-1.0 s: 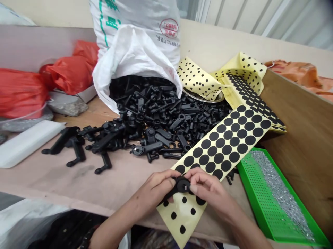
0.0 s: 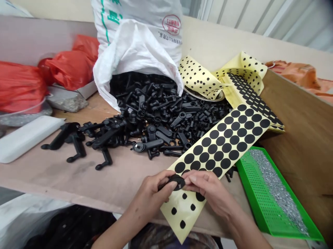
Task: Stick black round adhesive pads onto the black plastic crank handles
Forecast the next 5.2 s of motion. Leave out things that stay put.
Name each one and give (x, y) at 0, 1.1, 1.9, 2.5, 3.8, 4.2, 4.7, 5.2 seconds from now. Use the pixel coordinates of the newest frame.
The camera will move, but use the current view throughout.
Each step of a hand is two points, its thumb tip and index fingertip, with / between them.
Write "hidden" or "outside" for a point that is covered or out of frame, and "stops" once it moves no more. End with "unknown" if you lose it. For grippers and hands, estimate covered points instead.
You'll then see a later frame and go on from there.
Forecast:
black plastic crank handle: (148, 145) (148, 145) (148, 145) (148, 145) (148, 145) (148, 145) (147, 144) (139, 169)
black round adhesive pad: hidden (169, 176) (169, 176) (169, 176) (169, 176) (170, 176) (169, 175) (176, 176)
yellow sheet of black adhesive pads: (215, 156) (210, 157) (211, 158) (211, 161) (213, 160) (214, 160) (215, 159) (218, 163)
right hand: (189, 176)/(182, 184) (178, 175)/(174, 179) (176, 175)/(173, 176) (176, 173)/(175, 176) (178, 174)/(175, 180) (177, 177)/(174, 183) (179, 179)/(176, 186) (184, 180)/(184, 184)

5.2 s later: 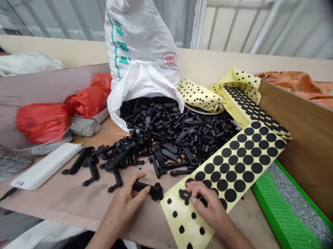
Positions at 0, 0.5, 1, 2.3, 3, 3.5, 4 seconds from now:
black plastic crank handle: (148, 189) (163, 198) (176, 205) (173, 213) (173, 206) (158, 241) hidden
black round adhesive pad: (185, 194) (188, 202) (183, 203) (183, 204) (180, 203) (164, 235) hidden
yellow sheet of black adhesive pads: (225, 176) (225, 176) (225, 176) (225, 176) (225, 176) (225, 176) (222, 182)
left hand: (145, 185)/(144, 174) (161, 198)/(169, 194) (176, 211)/(185, 198) (181, 204)/(188, 201) (181, 203)/(182, 200) (163, 248)/(171, 226) unknown
right hand: (193, 199)/(194, 203) (194, 203)/(197, 206) (191, 206)/(195, 211) (189, 206)/(193, 210) (187, 200)/(187, 206) (170, 235)/(158, 227) (211, 203)/(209, 207)

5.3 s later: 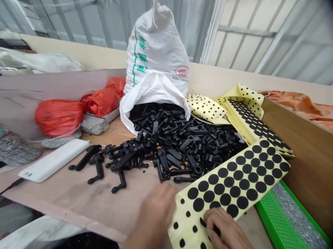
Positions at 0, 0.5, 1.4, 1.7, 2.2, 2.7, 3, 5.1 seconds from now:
black plastic crank handle: (163, 161) (163, 159) (164, 184) (186, 208) (193, 217) (194, 215) (193, 215) hidden
black round adhesive pad: (204, 221) (204, 220) (213, 215) (211, 211) (204, 213) (203, 213) (201, 213) hidden
right hand: (208, 224)/(209, 235) (211, 217)/(215, 228) (220, 212)/(224, 223) (216, 209)/(218, 216) (212, 213)/(214, 221) (211, 211)/(213, 219) (208, 211)/(211, 219) (218, 226)/(214, 231)

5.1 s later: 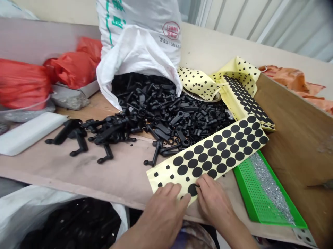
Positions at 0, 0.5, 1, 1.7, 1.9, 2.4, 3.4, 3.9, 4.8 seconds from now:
black plastic crank handle: (156, 154) (156, 154) (155, 149) (152, 160) (168, 174) (177, 180) (178, 180) (177, 186) hidden
black round adhesive pad: (193, 190) (191, 191) (191, 194) (194, 174) (194, 173) (190, 174) (187, 177) (184, 179) hidden
left hand: (177, 208)/(188, 200) (186, 199)/(191, 193) (156, 156)/(161, 151) (158, 151)/(161, 147) (179, 173)/(180, 163) (181, 170)/(189, 171) (183, 177)/(188, 171) (179, 189)/(185, 173) unknown
right hand: (199, 187)/(195, 191) (199, 187)/(197, 194) (198, 200)/(198, 207) (201, 173)/(202, 181) (201, 173)/(202, 180) (196, 175)/(199, 180) (193, 177)/(195, 182) (200, 174)/(194, 185) (196, 174)/(193, 181)

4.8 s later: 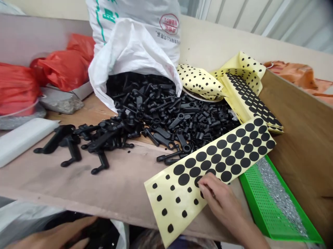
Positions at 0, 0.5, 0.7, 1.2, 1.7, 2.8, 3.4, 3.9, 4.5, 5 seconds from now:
black plastic crank handle: (102, 140) (102, 140) (100, 146) (107, 188) (170, 197) (171, 201) (156, 197) (158, 198) (158, 199) (170, 205)
black round adhesive pad: (199, 182) (199, 182) (199, 182) (199, 182) (199, 182) (199, 182) (199, 182) (183, 189) (192, 197) (183, 193)
right hand: (201, 185)/(198, 193) (189, 189)/(186, 182) unknown

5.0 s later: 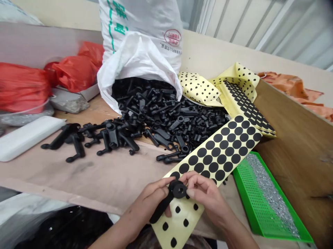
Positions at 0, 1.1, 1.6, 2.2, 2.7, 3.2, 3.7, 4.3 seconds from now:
black plastic crank handle: (167, 200) (168, 199) (169, 193) (169, 200) (169, 201) (170, 198) stops
left hand: (170, 186)/(174, 179) (173, 183)/(181, 183) (174, 190)/(178, 176) (173, 182)/(177, 181) (174, 183)/(182, 193) (179, 190)/(183, 187) (178, 193)/(179, 181) (177, 198)/(179, 180)
right hand: (188, 191)/(192, 195) (185, 201)/(185, 206) (189, 202)/(186, 208) (189, 189)/(192, 194) (188, 191)/(193, 196) (185, 189)/(189, 195) (185, 189)/(189, 195) (184, 189)/(189, 192)

